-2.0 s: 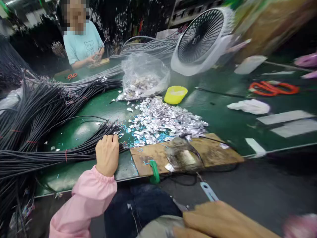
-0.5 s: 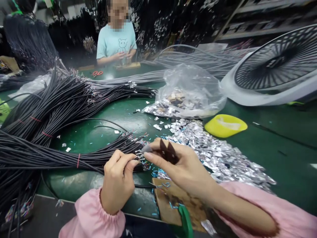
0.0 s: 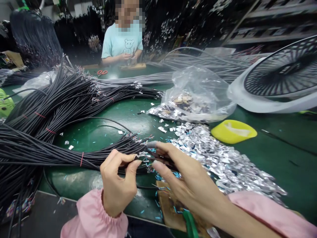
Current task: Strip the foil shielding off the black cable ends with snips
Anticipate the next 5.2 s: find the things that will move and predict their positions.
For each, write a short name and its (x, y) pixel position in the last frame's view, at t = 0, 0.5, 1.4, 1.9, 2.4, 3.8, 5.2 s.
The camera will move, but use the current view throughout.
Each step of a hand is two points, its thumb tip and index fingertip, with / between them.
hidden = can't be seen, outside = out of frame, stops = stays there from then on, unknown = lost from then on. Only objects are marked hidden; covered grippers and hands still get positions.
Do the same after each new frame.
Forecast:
dark metal snips: (162, 159) (166, 167) hidden hidden (172, 179) (171, 163) (179, 168)
black cable: (136, 157) (137, 159) (148, 169) (150, 172) (150, 174) (145, 171) (142, 163)
left hand: (135, 158)/(137, 162) (137, 159)/(138, 165) (145, 167)/(149, 176) (148, 172)/(150, 184) (150, 173)/(150, 184) (143, 167)/(144, 176) (141, 160)/(144, 165)
right hand: (152, 159)/(146, 149) (152, 159)/(143, 159) (189, 180)/(162, 170) (168, 179)/(171, 182) (164, 178)/(164, 170) (157, 180)/(164, 189) (155, 159)/(155, 168)

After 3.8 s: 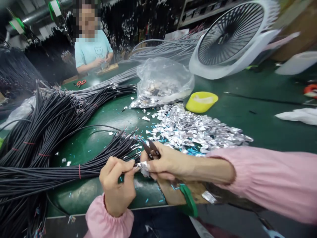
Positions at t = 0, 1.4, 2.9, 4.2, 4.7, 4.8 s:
dark metal snips: (153, 151) (158, 153) (158, 148) (151, 151) (155, 153) (155, 152)
black cable: (135, 166) (130, 159) (136, 161) (133, 162) (133, 159) (134, 158)
left hand: (132, 163)/(136, 171) (129, 157)/(134, 161) (133, 160)/(136, 171) (128, 159)/(134, 168) (130, 158)/(133, 160) (133, 159)/(136, 158)
right hand: (145, 171)/(153, 176) (139, 152)/(141, 161) (141, 156)/(143, 161) (138, 154)/(140, 161) (139, 153)/(140, 159) (139, 150)/(144, 161)

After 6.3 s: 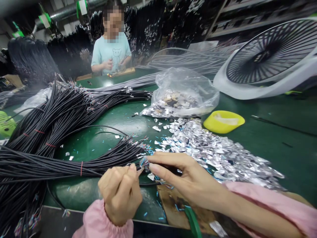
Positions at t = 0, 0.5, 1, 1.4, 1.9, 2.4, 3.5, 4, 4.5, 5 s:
dark metal snips: (169, 169) (167, 170) (171, 158) (168, 167) (169, 166) (162, 185) (156, 157) (166, 154) (174, 162) (171, 164)
black cable: (137, 171) (134, 163) (135, 166) (133, 166) (136, 166) (138, 165) (139, 161) (136, 162) (137, 161) (140, 162)
left hand: (133, 169)/(138, 169) (131, 165)/(135, 165) (136, 165)/(137, 172) (135, 165)/(137, 172) (137, 166)/(140, 171) (135, 164)/(140, 165) (134, 162)/(139, 163) (134, 163)/(137, 164) (134, 162)/(138, 153) (133, 163)/(143, 150)
right hand: (148, 163)/(140, 171) (146, 160)/(138, 161) (144, 156)/(148, 164) (145, 162)/(146, 167) (147, 159)/(146, 161) (156, 165)/(146, 171) (161, 158)/(150, 160) (147, 151)/(148, 156) (151, 156)/(151, 161) (151, 157)/(150, 165)

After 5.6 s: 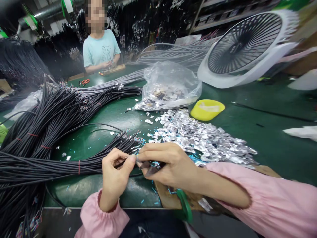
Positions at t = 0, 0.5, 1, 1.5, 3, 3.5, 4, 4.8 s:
dark metal snips: (155, 166) (157, 153) (149, 161) (159, 150) hidden hidden (151, 148) (162, 161)
black cable: (133, 158) (126, 155) (133, 153) (133, 161) hidden hidden (130, 161) (133, 160)
left hand: (135, 154)/(135, 163) (129, 155)/(128, 153) (129, 157)/(135, 152) (129, 161)/(136, 163) unknown
right hand: (140, 161)/(139, 168) (144, 149)/(138, 149) (147, 151)/(135, 150) (141, 150)/(136, 156) unknown

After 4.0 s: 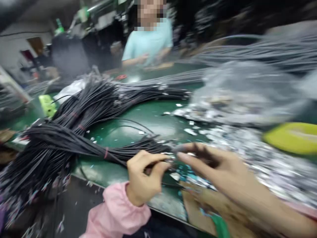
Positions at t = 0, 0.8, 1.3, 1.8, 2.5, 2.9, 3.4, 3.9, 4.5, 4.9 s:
dark metal snips: (201, 155) (212, 172) (216, 171) (212, 168) (211, 168) (211, 166) (212, 165) (197, 151) (208, 157) (203, 161)
black cable: (166, 159) (170, 160) (175, 163) (168, 159) (168, 158) (167, 157) (170, 160) (171, 159) (166, 159) (168, 158)
left hand: (166, 158)/(172, 158) (168, 160)/(171, 164) (169, 157)/(175, 164) (163, 160)/(171, 162) (163, 159)/(167, 159) (161, 158)/(165, 158) (166, 157)/(169, 164) (164, 157)/(169, 162) (164, 157)/(168, 164) (165, 157)/(167, 165)
right hand: (181, 156)/(179, 160) (190, 159)/(182, 163) (184, 159)/(186, 170) (187, 158)/(174, 161) (186, 157)/(174, 160) (187, 156)/(175, 156) (179, 154)/(183, 159) (176, 155)/(179, 159) (182, 151)/(180, 153) (177, 154)/(179, 159)

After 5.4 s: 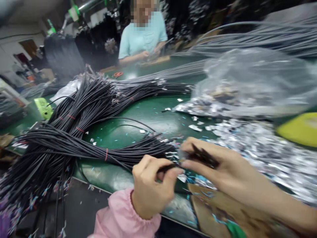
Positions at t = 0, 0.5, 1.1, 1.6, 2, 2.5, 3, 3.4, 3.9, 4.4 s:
dark metal snips: (204, 157) (189, 157) (203, 146) (198, 153) (222, 137) (197, 169) (209, 159) (208, 163) (200, 156) (245, 143)
black cable: (169, 167) (167, 163) (157, 163) (165, 163) (158, 166) (165, 163) (159, 164) (160, 164) (159, 162) (159, 181)
left hand: (174, 163)/(174, 167) (162, 157)/(169, 172) (159, 157)/(163, 170) (163, 159)/(167, 169) (156, 159)/(164, 173) (159, 159)/(165, 170) (156, 160)/(163, 173) (159, 160)/(164, 171) (156, 159)/(158, 175) (159, 158)/(161, 173)
right hand: (177, 160)/(186, 167) (193, 155)/(180, 157) (181, 145)/(186, 151) (174, 160)/(182, 162) (185, 137)/(186, 140) (192, 161)/(174, 163) (191, 150)/(182, 155) (181, 155)/(181, 165) (175, 160)/(162, 153) (198, 143)/(191, 135)

